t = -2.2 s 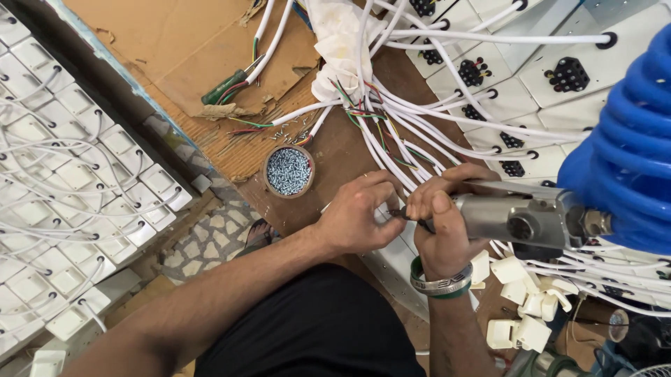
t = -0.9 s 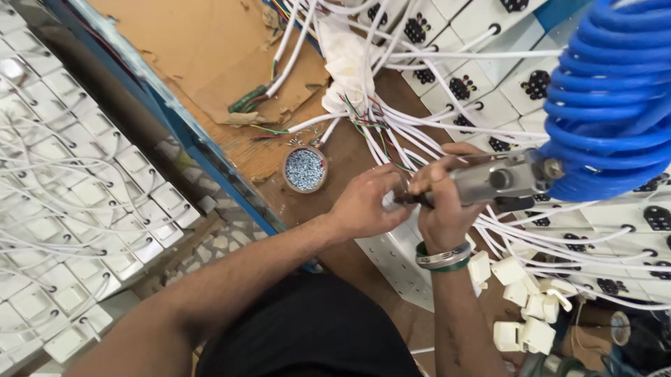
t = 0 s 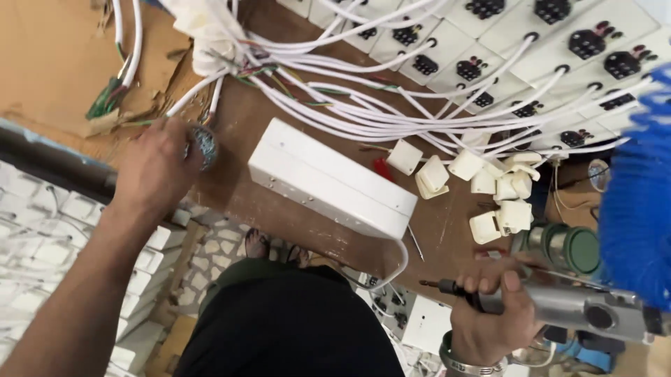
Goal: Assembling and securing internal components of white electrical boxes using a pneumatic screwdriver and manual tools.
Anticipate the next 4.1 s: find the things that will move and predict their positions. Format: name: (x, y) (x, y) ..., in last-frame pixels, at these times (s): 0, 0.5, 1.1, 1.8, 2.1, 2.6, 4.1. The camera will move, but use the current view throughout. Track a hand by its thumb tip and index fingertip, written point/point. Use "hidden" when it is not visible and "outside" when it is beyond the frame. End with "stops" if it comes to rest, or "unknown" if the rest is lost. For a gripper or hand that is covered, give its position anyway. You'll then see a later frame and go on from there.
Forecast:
silver pneumatic screwdriver with blue coiled hose: (556, 304) (583, 285) (595, 264) (508, 216) (502, 215) (499, 210) (503, 193)
white electrical box with cable: (331, 180) (331, 180) (331, 180) (320, 197) (320, 197) (322, 196) (322, 186)
small metal screw: hidden hidden (416, 256) (404, 229) hidden hidden hidden
left hand: (195, 146)/(182, 142) (363, 249)/(370, 237) (398, 260)/(401, 252) (401, 238)/(399, 195) (413, 261)/(404, 191) (406, 247)/(396, 215) (398, 257)/(398, 193)
right hand: (514, 282)/(513, 266) (543, 273)/(534, 244) (564, 254)/(550, 225) (451, 209)/(460, 181) (441, 209)/(448, 176) (435, 206)/(446, 177) (442, 194)/(448, 161)

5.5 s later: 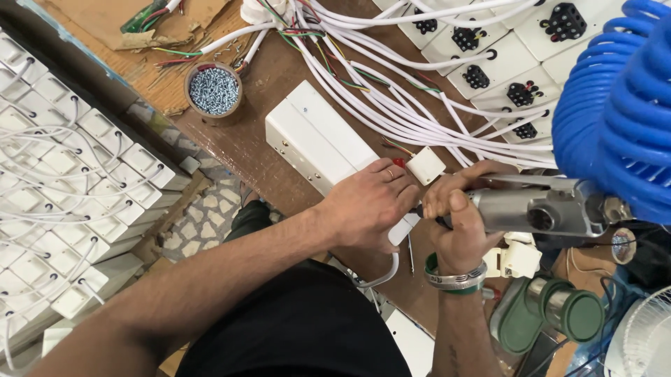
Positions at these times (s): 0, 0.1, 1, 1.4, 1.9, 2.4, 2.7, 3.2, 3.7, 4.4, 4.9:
silver pneumatic screwdriver with blue coiled hose: (516, 212) (515, 211) (511, 209) (507, 207) (507, 211) (505, 214) (502, 214) (614, 306) (469, 285) (447, 287) (447, 287)
white electrical box with cable: (338, 160) (338, 161) (337, 160) (339, 160) (339, 161) (340, 160) (340, 161) (343, 158) (359, 152) (324, 175) (311, 219)
left hand: (390, 255)/(412, 185) (392, 254)/(413, 185) (392, 253)/(413, 184) (392, 253)/(414, 186) (395, 252)/(415, 187) (393, 251)/(415, 185) (393, 249)/(414, 187) (395, 245)/(407, 191) (332, 121)/(328, 103) (267, 74)/(278, 77) (240, 174)/(248, 167)
right hand: (452, 193)/(472, 167) (453, 192)/(471, 167) (449, 193)/(471, 171) (447, 193)/(471, 175) (448, 193)/(470, 180) (444, 192)/(466, 181) (441, 189)/(459, 175) (548, 258)/(582, 253) (440, 273)/(473, 286) (414, 240)/(439, 231) (362, 262)/(368, 241)

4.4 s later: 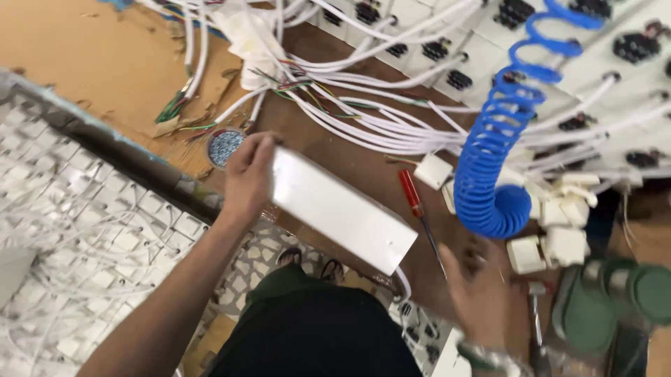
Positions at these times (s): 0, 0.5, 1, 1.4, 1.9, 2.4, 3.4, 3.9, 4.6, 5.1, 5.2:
silver pneumatic screwdriver with blue coiled hose: (484, 267) (484, 267) (484, 267) (476, 286) (498, 294) (559, 259) (453, 152) (417, 164) (453, 177) (397, 157) (405, 158)
white electrical box with cable: (338, 212) (338, 253) (331, 209) (329, 213) (325, 212) (323, 214) (305, 231) stops
left hand: (270, 142)/(280, 140) (268, 228)/(275, 220) (303, 213)/(319, 175) (325, 224)/(330, 175) (330, 217)/(336, 174) (322, 212)/(338, 184) (306, 212)/(321, 188) (308, 210)/(321, 185) (313, 217)/(327, 195) stops
right hand: (440, 251)/(466, 236) (388, 283)/(395, 261) (282, 283)/(350, 220) (444, 277)/(480, 260) (475, 307)/(485, 294) (545, 289)/(522, 281) (388, 132)/(390, 124) (339, 155)/(359, 144) (387, 163)/(389, 150) (326, 187)/(330, 158) (326, 185)/(336, 163)

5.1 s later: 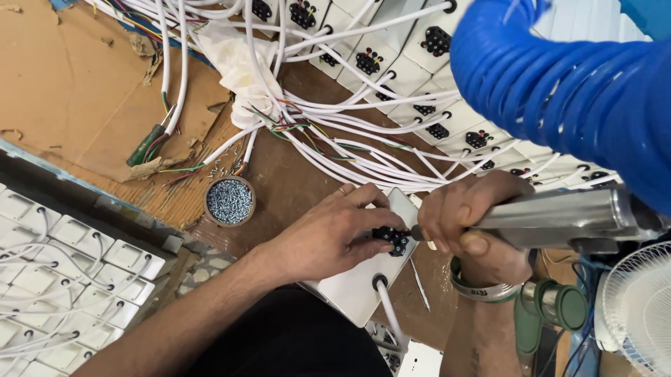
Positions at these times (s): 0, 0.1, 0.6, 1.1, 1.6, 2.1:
silver pneumatic screwdriver with blue coiled hose: (535, 222) (540, 223) (581, 238) (565, 246) (555, 242) (564, 304)
white electrical box with cable: (365, 262) (365, 262) (365, 263) (366, 262) (368, 262) (378, 259)
left hand: (387, 254)/(399, 232) (387, 254)/(400, 230) (386, 260)/(398, 235) (393, 264)/(406, 240) (392, 264)/(407, 237) (384, 264)/(390, 195)
right hand: (473, 247)/(467, 217) (471, 244)/(468, 221) (521, 242)/(514, 218) (515, 245)/(506, 226) (485, 256)/(486, 226) (532, 289)/(540, 283)

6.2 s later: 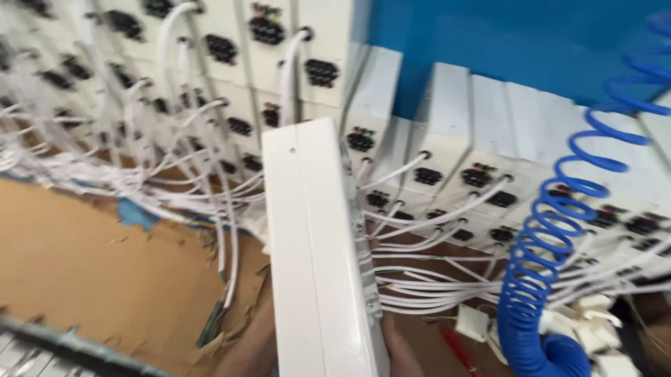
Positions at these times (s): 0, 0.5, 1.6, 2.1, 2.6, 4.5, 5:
white electrical box with cable: (320, 257) (402, 160) (432, 160) (415, 160) (407, 164) (408, 131) (408, 131)
left hand: (300, 219)/(332, 206) (374, 165)/(385, 156) (379, 227)/(393, 231) (385, 205)/(376, 167) (375, 222)/(374, 180) (227, 292)/(231, 267) (255, 285)/(252, 268)
right hand: (396, 350)/(375, 328) (410, 227)/(387, 212) (435, 219)/(391, 197) (415, 214)/(388, 204) (415, 214)/(386, 204) outside/(389, 349) unknown

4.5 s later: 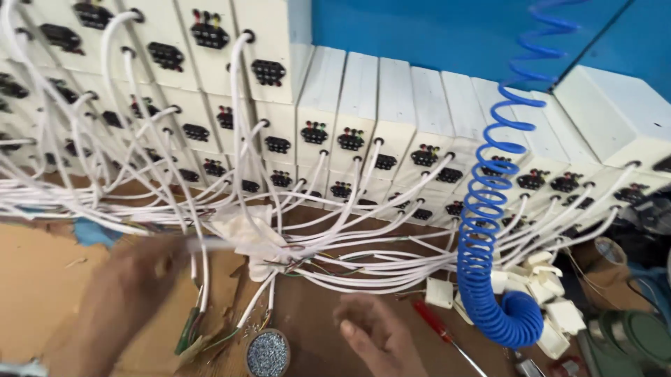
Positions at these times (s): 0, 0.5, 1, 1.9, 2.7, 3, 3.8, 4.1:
white electrical box with cable: (273, 47) (273, 47) (273, 47) outside (429, 315) (428, 318) (420, 305) (407, 310)
left hand: (191, 266)/(193, 243) (219, 257)/(214, 241) (278, 48)/(233, 0) outside (380, 325)/(391, 274) (384, 339)/(393, 282) (379, 287)/(362, 274) (464, 343)/(423, 284)

